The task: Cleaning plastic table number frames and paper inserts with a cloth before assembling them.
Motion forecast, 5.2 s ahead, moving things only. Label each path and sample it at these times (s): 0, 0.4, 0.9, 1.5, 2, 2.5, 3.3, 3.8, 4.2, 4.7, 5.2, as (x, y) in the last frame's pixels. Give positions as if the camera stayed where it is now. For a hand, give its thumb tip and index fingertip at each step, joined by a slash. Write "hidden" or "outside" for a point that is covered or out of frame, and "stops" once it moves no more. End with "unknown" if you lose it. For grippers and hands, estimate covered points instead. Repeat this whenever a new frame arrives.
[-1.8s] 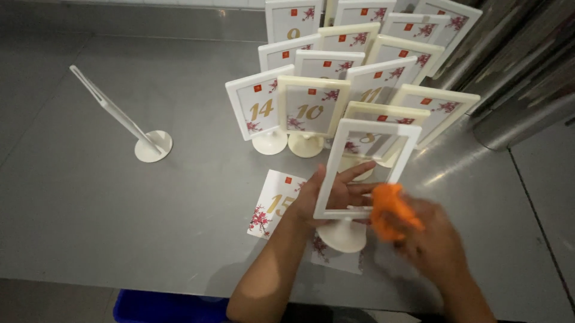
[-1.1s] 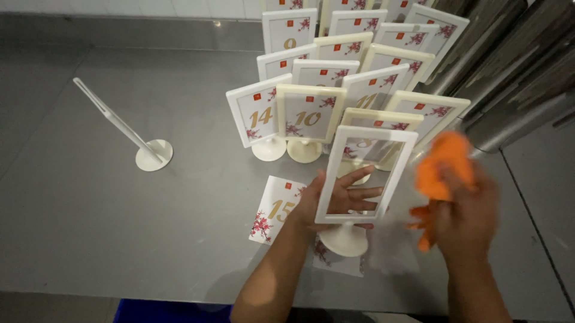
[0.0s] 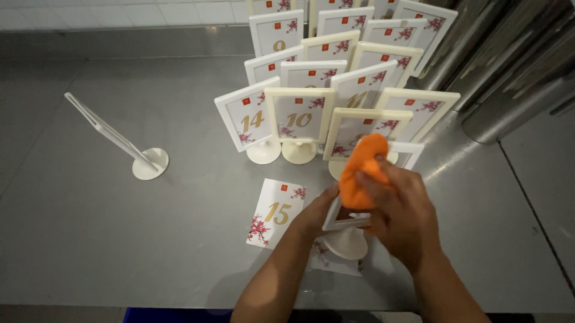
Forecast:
empty white plastic frame stand: (368, 190) (362, 184) (363, 186) (368, 193) (369, 195) (366, 183) (369, 194) (352, 174) (348, 177) (355, 182) (353, 179)
orange cloth: (364, 173) (394, 163) (404, 166) (354, 195) (360, 190) (334, 219) (362, 186) (336, 233) (356, 230) (379, 229) (428, 222)
left hand: (334, 179)/(370, 186) (321, 172)/(376, 177) (320, 177)/(375, 175) (335, 182)/(370, 183) (332, 188)/(367, 184) (318, 176)/(368, 175) (337, 183)/(367, 185) (310, 169)/(360, 158) (305, 172)/(358, 159) (311, 173)/(361, 163) (311, 171)/(362, 163)
right hand: (379, 202)/(365, 176) (400, 197)/(391, 164) (414, 194)/(402, 163) (365, 227)/(355, 193) (377, 197)/(368, 173) (346, 235)/(329, 223) (378, 198)/(361, 176) (354, 255)/(332, 238) (370, 247)/(345, 222) (392, 243)/(371, 223) (401, 233)/(413, 197)

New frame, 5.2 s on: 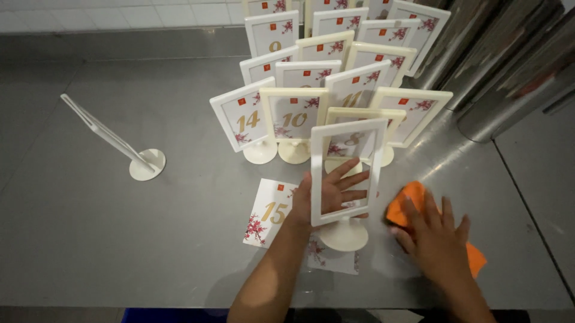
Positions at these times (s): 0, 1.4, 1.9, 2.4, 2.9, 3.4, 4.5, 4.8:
empty white plastic frame stand: (348, 178) (363, 191) (344, 179) (358, 184) (352, 182) (347, 180) (355, 184) (347, 180)
orange cloth: (422, 220) (427, 219) (400, 221) (347, 252) (361, 247) (375, 240) (342, 255) (376, 243)
left hand: (306, 170)/(357, 162) (319, 173)/(374, 174) (298, 173)/(358, 162) (317, 186)/(366, 169) (309, 181)/(362, 165) (303, 177)/(359, 162) (310, 181)/(362, 162) (301, 178)/(356, 160)
right hand: (397, 232)/(408, 196) (408, 221)/(415, 192) (408, 235)/(411, 203) (348, 273)/(330, 251) (371, 262)/(355, 245) (380, 243)/(371, 231) (352, 268)/(337, 251) (389, 249)/(371, 231)

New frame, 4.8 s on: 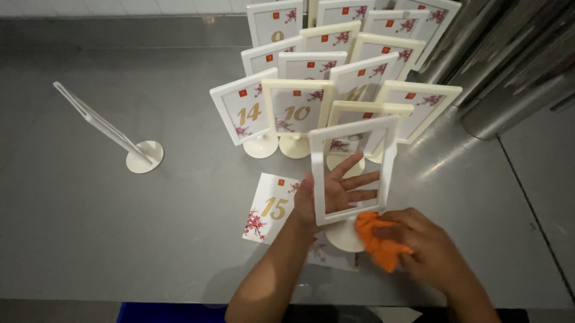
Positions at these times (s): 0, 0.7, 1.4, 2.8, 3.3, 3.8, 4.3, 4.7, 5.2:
empty white plastic frame stand: (352, 176) (346, 170) (343, 168) (355, 175) (358, 184) (349, 174) (351, 175) (365, 188) (366, 185)
orange cloth: (380, 240) (390, 223) (370, 216) (381, 218) (397, 202) (379, 215) (378, 212) (436, 177) (370, 168)
left hand: (305, 173)/(361, 155) (305, 167)/(356, 150) (303, 169)/(354, 149) (311, 170)/(360, 154) (316, 168)/(370, 168) (297, 162)/(360, 158) (304, 162)/(364, 162) (321, 171)/(378, 173) (323, 177)/(365, 172)
right hand: (393, 247)/(375, 228) (410, 237)/(391, 211) (380, 233)/(364, 216) (400, 237)/(373, 213) (401, 227)/(394, 201) (391, 237)/(366, 214) (388, 241)/(370, 215) (440, 187)/(441, 164) (378, 180)/(362, 163)

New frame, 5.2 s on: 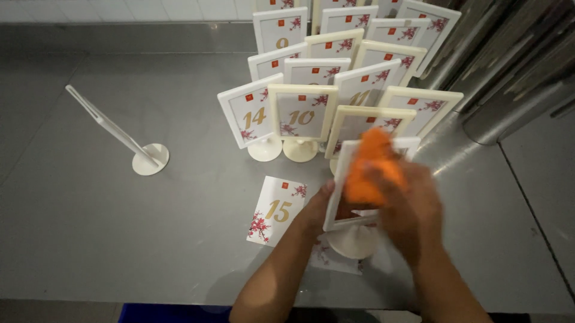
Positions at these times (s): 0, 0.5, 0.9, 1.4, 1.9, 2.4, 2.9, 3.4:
empty white plastic frame stand: (368, 188) (370, 191) (363, 186) (366, 183) (371, 197) (374, 198) (363, 182) (339, 169)
orange cloth: (373, 170) (366, 175) (419, 162) (343, 209) (365, 180) (369, 181) (351, 243) (442, 220)
left hand: (326, 179)/(368, 176) (330, 180)/(374, 180) (321, 170)/(376, 170) (328, 167)/(372, 171) (335, 176)/(367, 173) (339, 176)/(367, 175) (320, 165)/(368, 164) (299, 165)/(357, 155)
right hand: (381, 183)/(365, 165) (375, 195)/(361, 177) (422, 189)/(417, 156) (345, 227)/(330, 214) (370, 208)/(369, 177) (367, 208)/(371, 174) (367, 262)/(342, 243) (410, 231)/(421, 195)

